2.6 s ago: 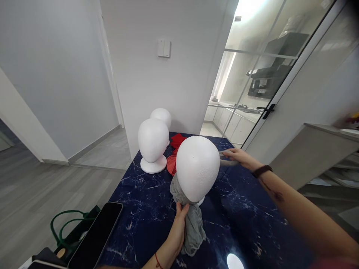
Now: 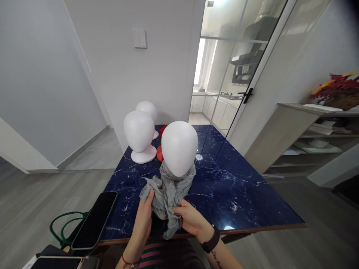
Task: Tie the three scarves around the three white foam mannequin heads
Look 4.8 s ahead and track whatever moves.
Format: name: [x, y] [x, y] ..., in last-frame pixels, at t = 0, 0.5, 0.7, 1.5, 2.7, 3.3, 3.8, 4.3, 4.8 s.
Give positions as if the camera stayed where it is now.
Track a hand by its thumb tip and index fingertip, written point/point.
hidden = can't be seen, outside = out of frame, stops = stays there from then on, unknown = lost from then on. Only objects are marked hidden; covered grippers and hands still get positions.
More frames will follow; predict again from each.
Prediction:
grey scarf: [170, 194] [173, 186] [174, 188] [174, 188] [175, 187] [174, 179] [174, 178] [175, 197] [174, 194]
left hand: [154, 192]/[156, 187] [168, 192]/[170, 183] [163, 197]/[177, 187] [171, 191]/[176, 182] [171, 186]/[172, 191] [152, 172]/[153, 174] [151, 180]/[152, 178] [164, 182]/[163, 184] [175, 184]/[173, 185]
right hand: [170, 208]/[170, 202] [174, 218]/[173, 191] [171, 217]/[175, 191] [170, 206]/[172, 190] [174, 201]/[173, 187] [186, 186]/[185, 184] [188, 182]/[188, 179] [186, 187]/[188, 184] [173, 202]/[178, 196]

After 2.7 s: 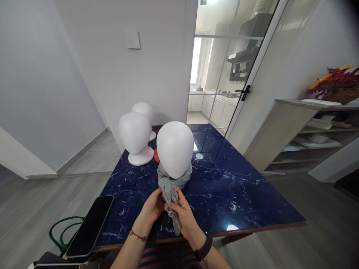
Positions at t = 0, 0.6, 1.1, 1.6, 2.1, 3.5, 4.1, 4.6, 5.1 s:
grey scarf: [171, 188] [171, 181] [171, 180] [171, 199] [170, 196] [188, 189] [212, 171] [210, 164] [206, 149]
white foam mannequin head: [175, 149] [175, 149] [175, 149] [175, 149] [175, 149] [205, 145] [224, 136] [222, 132] [215, 120]
left hand: [167, 188]/[169, 193] [149, 174]/[149, 176] [147, 183]/[148, 180] [160, 184]/[160, 185] [171, 185]/[169, 187] [181, 179]/[184, 159] [209, 162]/[208, 148] [204, 172]/[200, 161] [204, 172]/[202, 160]
right hand: [170, 203]/[170, 189] [182, 187]/[182, 185] [184, 183]/[185, 180] [183, 188]/[186, 184] [170, 204]/[175, 198] [200, 173]/[202, 162] [219, 159]/[223, 150] [217, 162]/[225, 152] [214, 144]/[219, 137]

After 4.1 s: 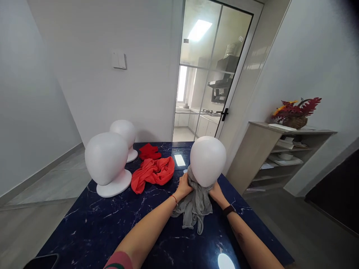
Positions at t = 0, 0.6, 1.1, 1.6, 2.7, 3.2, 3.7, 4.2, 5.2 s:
grey scarf: [196, 200] [194, 192] [190, 170] hidden [193, 174] stops
white foam mannequin head: [208, 161] [205, 155] [199, 142] hidden [195, 138] stops
white foam mannequin head: [107, 161] [107, 161] [107, 161] [107, 161] [107, 161] [107, 161] [107, 161] [107, 161] [123, 165]
coral red scarf: [153, 173] [153, 173] [153, 173] [153, 173] [153, 173] [153, 173] [160, 173] [170, 171] [171, 170]
left hand: [193, 189]/[192, 172] [187, 204]/[184, 190] [187, 205]/[186, 188] [188, 204]/[186, 188] [164, 196]/[168, 192] [146, 196]/[145, 184] [151, 192]/[155, 191] [129, 191]/[122, 187] [134, 186]/[118, 183]
right hand: [204, 185]/[208, 173] [202, 188]/[210, 176] [199, 167]/[204, 158] unknown

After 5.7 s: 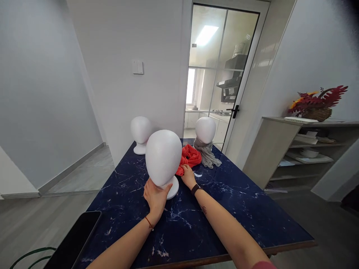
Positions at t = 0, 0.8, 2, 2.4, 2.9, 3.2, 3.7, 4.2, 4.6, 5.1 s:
white foam mannequin head: [163, 159] [163, 162] [156, 161] stops
coral red scarf: [190, 157] [190, 156] [188, 156] [204, 160] [234, 211] [218, 202] [198, 198] [192, 200] [201, 197] [193, 186]
left hand: [169, 184]/[154, 177] [168, 188]/[155, 174] [162, 193]/[144, 180] [178, 244]/[174, 230] [205, 238]/[207, 233] [194, 239]/[194, 241] [156, 210]/[158, 210] [147, 225]/[144, 212] [115, 235]/[106, 221] [142, 237]/[137, 216]
right hand: [182, 172]/[179, 166] [182, 173]/[179, 167] [190, 164]/[190, 160] [219, 156]/[214, 155] unknown

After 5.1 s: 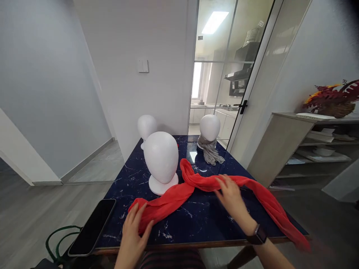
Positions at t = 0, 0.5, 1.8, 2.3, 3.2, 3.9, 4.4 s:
coral red scarf: [195, 182] [195, 185] [212, 190] [208, 185] [214, 190] [187, 197] [198, 170]
left hand: [150, 222]/[145, 205] [158, 214]/[158, 210] [137, 216]/[140, 208] [136, 213]/[140, 202] [149, 222]/[156, 204] [130, 198]/[133, 211] [121, 159]/[113, 173]
right hand: [218, 189]/[216, 179] [196, 191]/[195, 188] [234, 193]/[229, 192] [186, 204]/[179, 191] [198, 194]/[190, 188] [194, 199]/[189, 192] unknown

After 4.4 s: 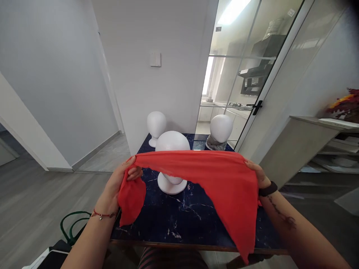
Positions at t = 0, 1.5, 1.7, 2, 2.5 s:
coral red scarf: [216, 176] [193, 179] [193, 183] [192, 186] [194, 194]
left hand: [136, 158]/[129, 172] [160, 176]/[162, 175] [167, 187]/[168, 187] [171, 189]/[174, 186] [171, 188]/[174, 185]

